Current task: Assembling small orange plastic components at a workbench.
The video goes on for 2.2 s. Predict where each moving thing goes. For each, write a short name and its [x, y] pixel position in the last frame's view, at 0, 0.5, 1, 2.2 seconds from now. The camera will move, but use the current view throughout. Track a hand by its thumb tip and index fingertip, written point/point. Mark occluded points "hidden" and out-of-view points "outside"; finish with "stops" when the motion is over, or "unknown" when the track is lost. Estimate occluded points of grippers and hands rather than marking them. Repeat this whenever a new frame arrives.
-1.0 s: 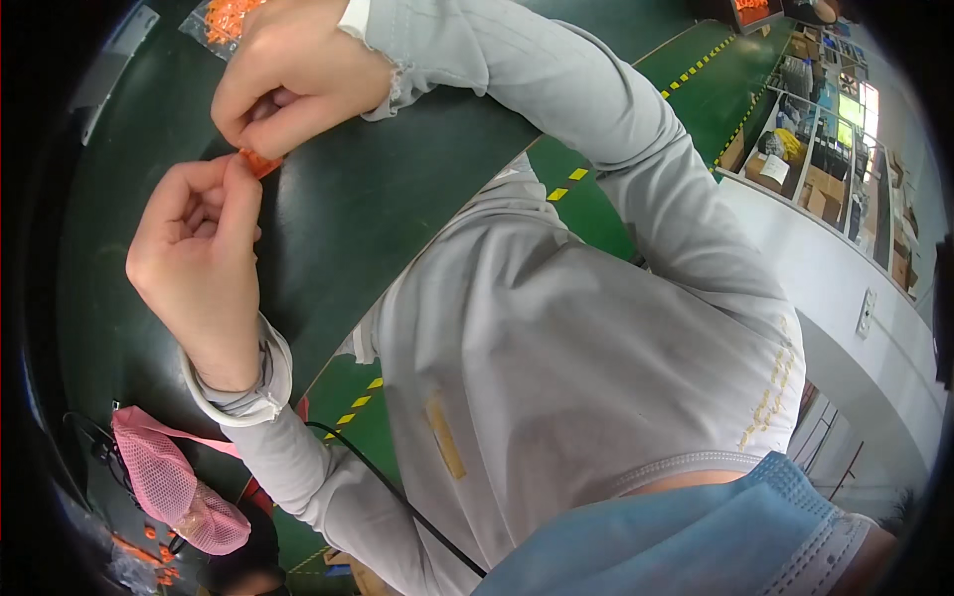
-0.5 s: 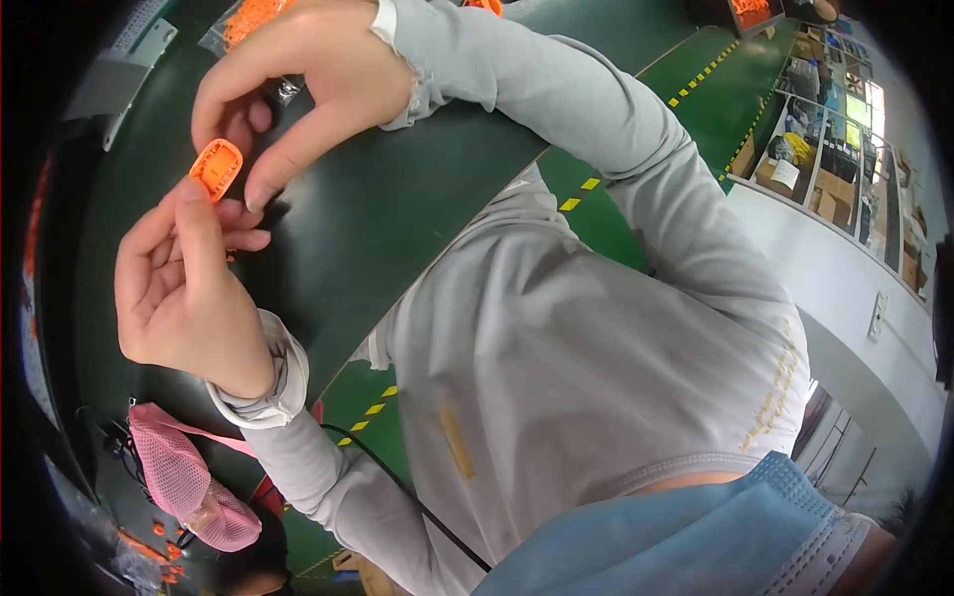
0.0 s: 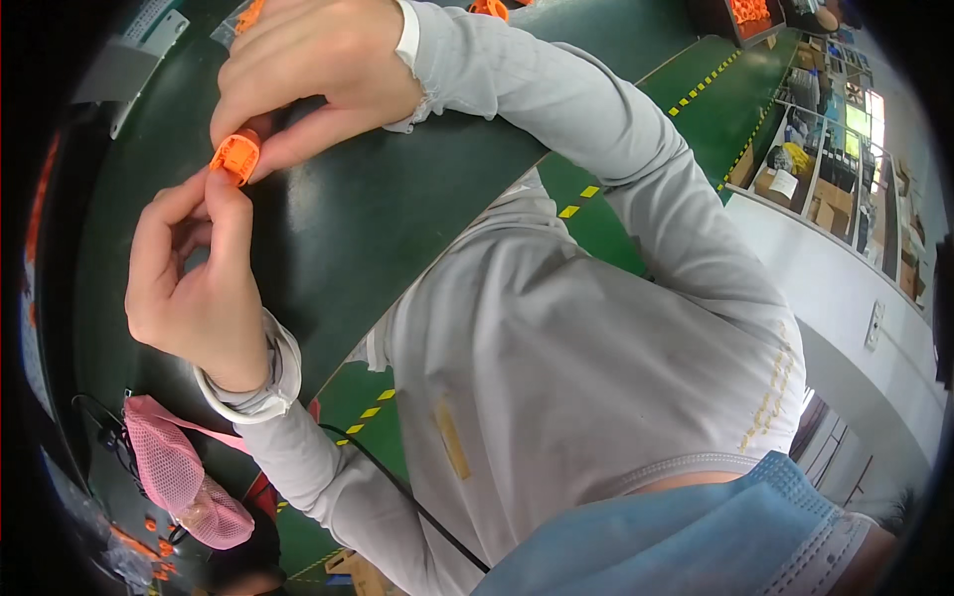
small orange plastic housing: [234, 158] [244, 167] [245, 162] [218, 188]
left hand: [215, 173]/[209, 174] [223, 178]/[224, 178] [228, 176]/[231, 175] [208, 180]/[196, 186]
right hand: [258, 167]/[229, 150] [268, 181]/[244, 160] [266, 188]/[257, 155] [236, 190]/[229, 161]

